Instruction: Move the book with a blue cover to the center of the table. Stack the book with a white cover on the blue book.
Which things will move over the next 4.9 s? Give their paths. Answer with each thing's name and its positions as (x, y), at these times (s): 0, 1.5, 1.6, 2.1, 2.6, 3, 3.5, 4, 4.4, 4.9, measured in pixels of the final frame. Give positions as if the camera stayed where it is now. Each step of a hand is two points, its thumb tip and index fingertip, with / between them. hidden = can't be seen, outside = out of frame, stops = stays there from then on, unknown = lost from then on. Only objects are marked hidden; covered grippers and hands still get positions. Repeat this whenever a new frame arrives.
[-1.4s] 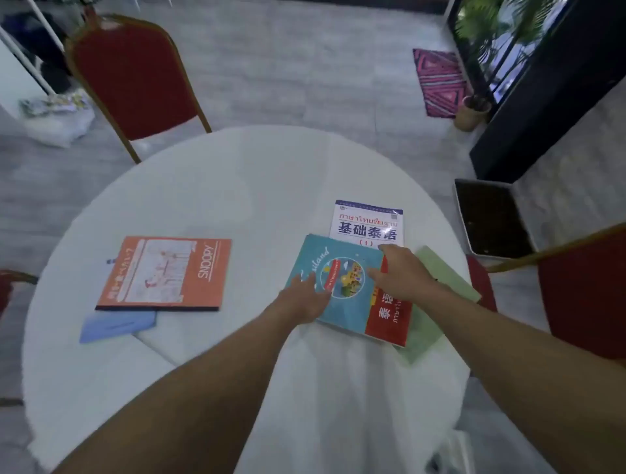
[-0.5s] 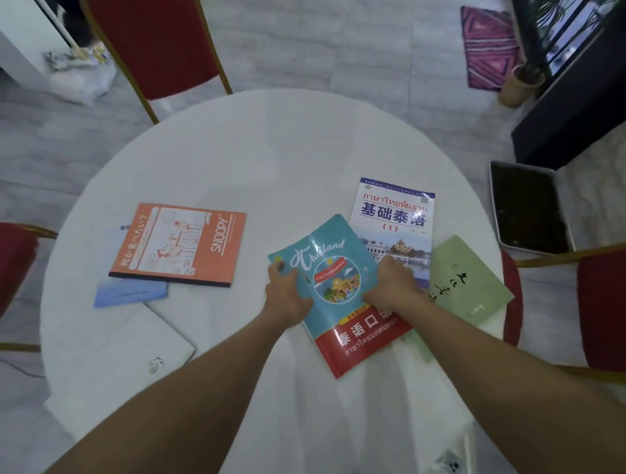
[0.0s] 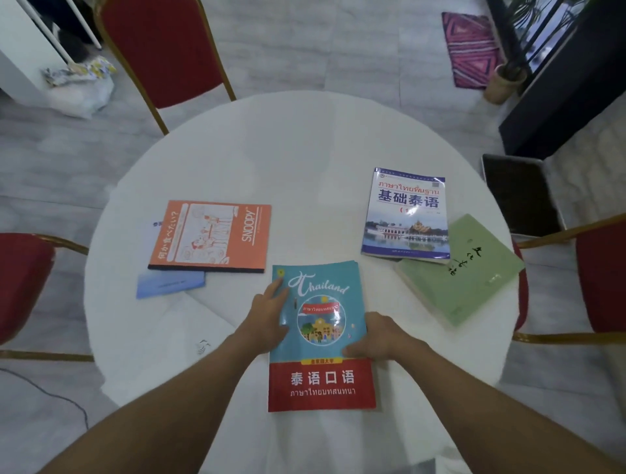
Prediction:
teal and red Thailand book: (321, 334) (311, 353) (311, 353) (311, 353) (311, 353) (311, 353) (311, 353) hidden hidden hidden
white and purple Thai textbook: (406, 214) (408, 213) (408, 213) (407, 216) (350, 276) (315, 336) (316, 349) stops
left hand: (292, 325)/(292, 285) (383, 241)/(365, 230) (383, 237)/(366, 227) (383, 223)/(374, 215) (323, 277)/(317, 248) (286, 348)/(274, 320) (289, 361)/(274, 328) (291, 362)/(275, 333) (293, 363)/(273, 330) (293, 366)/(276, 322)
right hand: (341, 353)/(346, 331) (426, 238)/(441, 227) (425, 239)/(438, 232) (415, 255)/(433, 237) (365, 325)/(379, 281) (335, 395)/(350, 343) (332, 372)/(359, 350) (330, 360)/(363, 333) (330, 363)/(360, 332) (331, 365)/(362, 319)

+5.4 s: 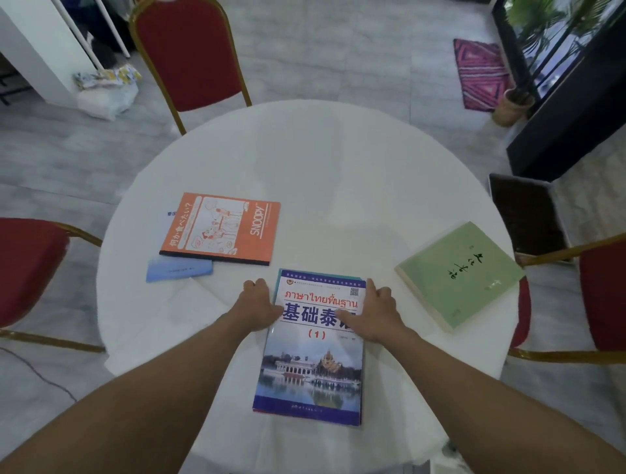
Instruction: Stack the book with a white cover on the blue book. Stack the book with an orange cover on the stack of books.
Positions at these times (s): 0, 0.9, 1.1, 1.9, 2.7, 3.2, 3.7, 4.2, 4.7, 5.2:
orange Snoopy notebook: (222, 228) (224, 222) (225, 219) (252, 203) (314, 338) (314, 342) (319, 327) (319, 327) (320, 323) (298, 287)
left hand: (285, 306)/(265, 286) (247, 243)/(233, 239) (244, 243)/(230, 240) (235, 233)/(214, 222) (281, 337)/(268, 319) (282, 342)/(272, 322) (289, 332)/(276, 314) (294, 331)/(277, 314) (293, 326)/(278, 308) (273, 289)/(260, 274)
right hand: (333, 311)/(367, 281) (254, 221)/(262, 194) (249, 227)/(266, 197) (281, 230)/(284, 208) (346, 341)/(354, 337) (349, 338)/(353, 318) (341, 320)/(358, 298) (342, 320)/(352, 304) (343, 317)/(352, 301) (319, 280)/(332, 270)

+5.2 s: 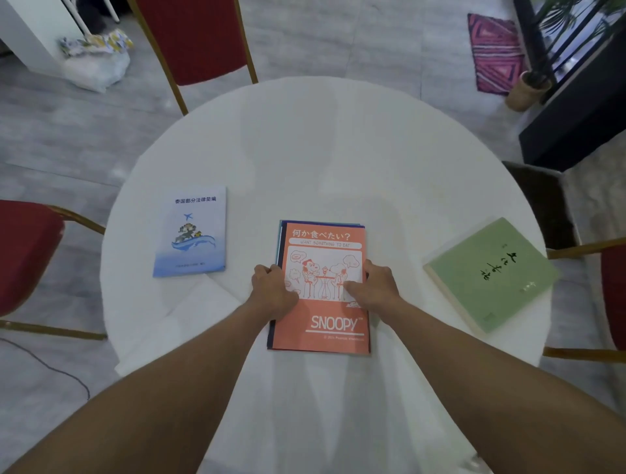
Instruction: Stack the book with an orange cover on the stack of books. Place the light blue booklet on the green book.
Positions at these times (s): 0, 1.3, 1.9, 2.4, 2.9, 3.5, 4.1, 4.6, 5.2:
orange Snoopy notebook: (321, 285) (310, 254) stops
light blue booklet: (192, 231) (191, 233) (180, 233) (213, 219) (365, 205) (564, 277) (603, 317) (519, 285) (494, 271)
plain white booklet: (181, 324) (184, 339) (183, 338) (168, 344) (282, 315) (467, 292) (518, 277) (484, 261) (558, 290)
thick green book: (493, 275) (493, 275) (493, 275) (493, 275) (493, 275) (493, 275) (493, 275) (493, 275) (540, 287)
left hand: (295, 288)/(279, 271) (203, 302)/(168, 291) (200, 309)/(173, 307) (177, 291)/(168, 295) (271, 246)/(259, 249) (453, 242)/(434, 240) (508, 237)/(486, 237) (501, 233)/(487, 226) (498, 245)/(472, 233)
right hand: (344, 279)/(356, 268) (195, 253)/(229, 237) (203, 250)/(219, 242) (244, 240)/(231, 220) (384, 241)/(388, 217) (555, 317)/(572, 300) (585, 351)/(605, 343) (519, 321)/(524, 316) (502, 299)/(516, 309)

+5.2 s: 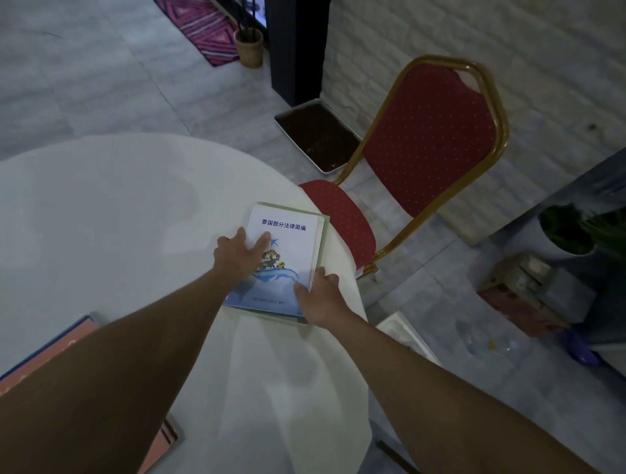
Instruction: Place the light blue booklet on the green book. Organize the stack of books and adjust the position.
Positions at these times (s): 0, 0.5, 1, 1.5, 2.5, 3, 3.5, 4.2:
orange Snoopy notebook: (64, 347) (64, 347) (64, 347) (64, 347) (60, 438) outside outside outside
light blue booklet: (277, 261) (258, 279) (231, 310) stops
plain white booklet: (317, 249) (293, 259) (258, 272) hidden hidden hidden hidden hidden
thick green book: (321, 239) (256, 223) (199, 258) (126, 372) stops
left hand: (264, 235)/(244, 235) (230, 281)/(217, 268) (200, 311)/(178, 310) (88, 394)/(71, 392) outside outside outside outside
right hand: (297, 282)/(318, 273) (284, 292)/(304, 268) (265, 306)/(278, 282) (156, 345)/(168, 307) (96, 420)/(112, 365) (73, 434)/(46, 402) (69, 429)/(45, 396) (103, 415)/(85, 393)

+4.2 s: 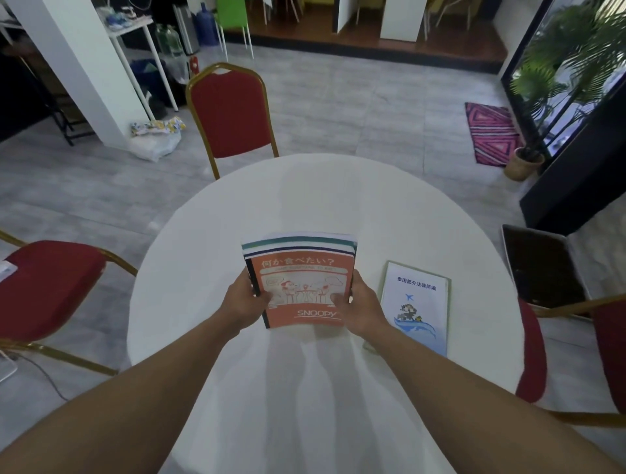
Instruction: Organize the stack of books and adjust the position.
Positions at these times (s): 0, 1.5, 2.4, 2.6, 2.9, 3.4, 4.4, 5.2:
orange Snoopy notebook: (302, 288) (306, 288) (296, 308) stops
light blue booklet: (413, 311) (413, 311) (413, 311) (413, 311) (413, 311) (412, 311) (415, 298) (410, 313)
plain white booklet: hidden hidden hidden hidden hidden hidden (428, 258) (417, 283)
thick green book: (383, 281) (383, 281) (383, 281) (383, 281) (383, 281) (426, 262) (441, 247) (427, 272)
left hand: (272, 291)/(271, 270) (277, 288)/(272, 266) (263, 310)/(261, 308) (263, 308)/(256, 307) (275, 310)/(259, 286) (386, 311)/(365, 309) (391, 292)/(383, 268) (373, 303)/(379, 276)
right hand: (337, 294)/(338, 278) (337, 300)/(340, 283) (327, 316)/(326, 311) (325, 317)/(330, 317) (327, 310)/(334, 314) (416, 315)/(449, 316) (419, 310)/(448, 289) (424, 324)/(442, 297)

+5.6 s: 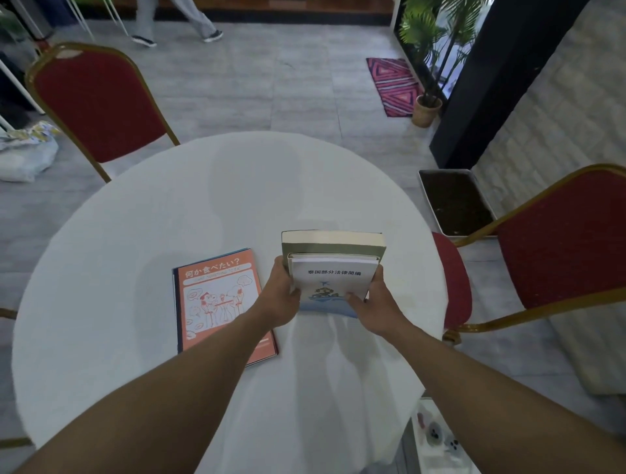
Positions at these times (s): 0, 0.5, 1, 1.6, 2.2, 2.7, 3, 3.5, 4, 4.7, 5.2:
orange Snoopy notebook: (222, 309) (222, 309) (222, 309) (222, 309) (222, 309) (222, 309) (222, 309) (222, 313) (223, 305) (249, 223) (248, 223)
light blue booklet: (331, 287) (329, 285) (329, 286) (327, 286) (338, 285) (338, 305) (337, 304) (332, 303) stops
thick green book: (333, 245) (331, 239) (333, 245) (330, 245) (333, 228) (335, 255) (334, 255) (329, 253) stops
left hand: (294, 289)/(296, 259) (294, 285)/(295, 254) (297, 284)/(297, 253) (296, 286)/(297, 255) (308, 281)/(306, 277) (310, 301)/(300, 300) (302, 300)/(295, 296) (200, 325)/(179, 319) (190, 308)/(185, 309) (220, 225)/(222, 222) (226, 230)/(219, 224)
right hand: (348, 294)/(359, 263) (346, 292)/(358, 262) (350, 292)/(359, 266) (348, 292)/(357, 266) (357, 283)/(357, 273) (358, 303)/(370, 310) (359, 297)/(375, 300) (253, 306)/(270, 290) (244, 319)/(259, 309) (267, 234)/(277, 227) (265, 232)/(283, 227)

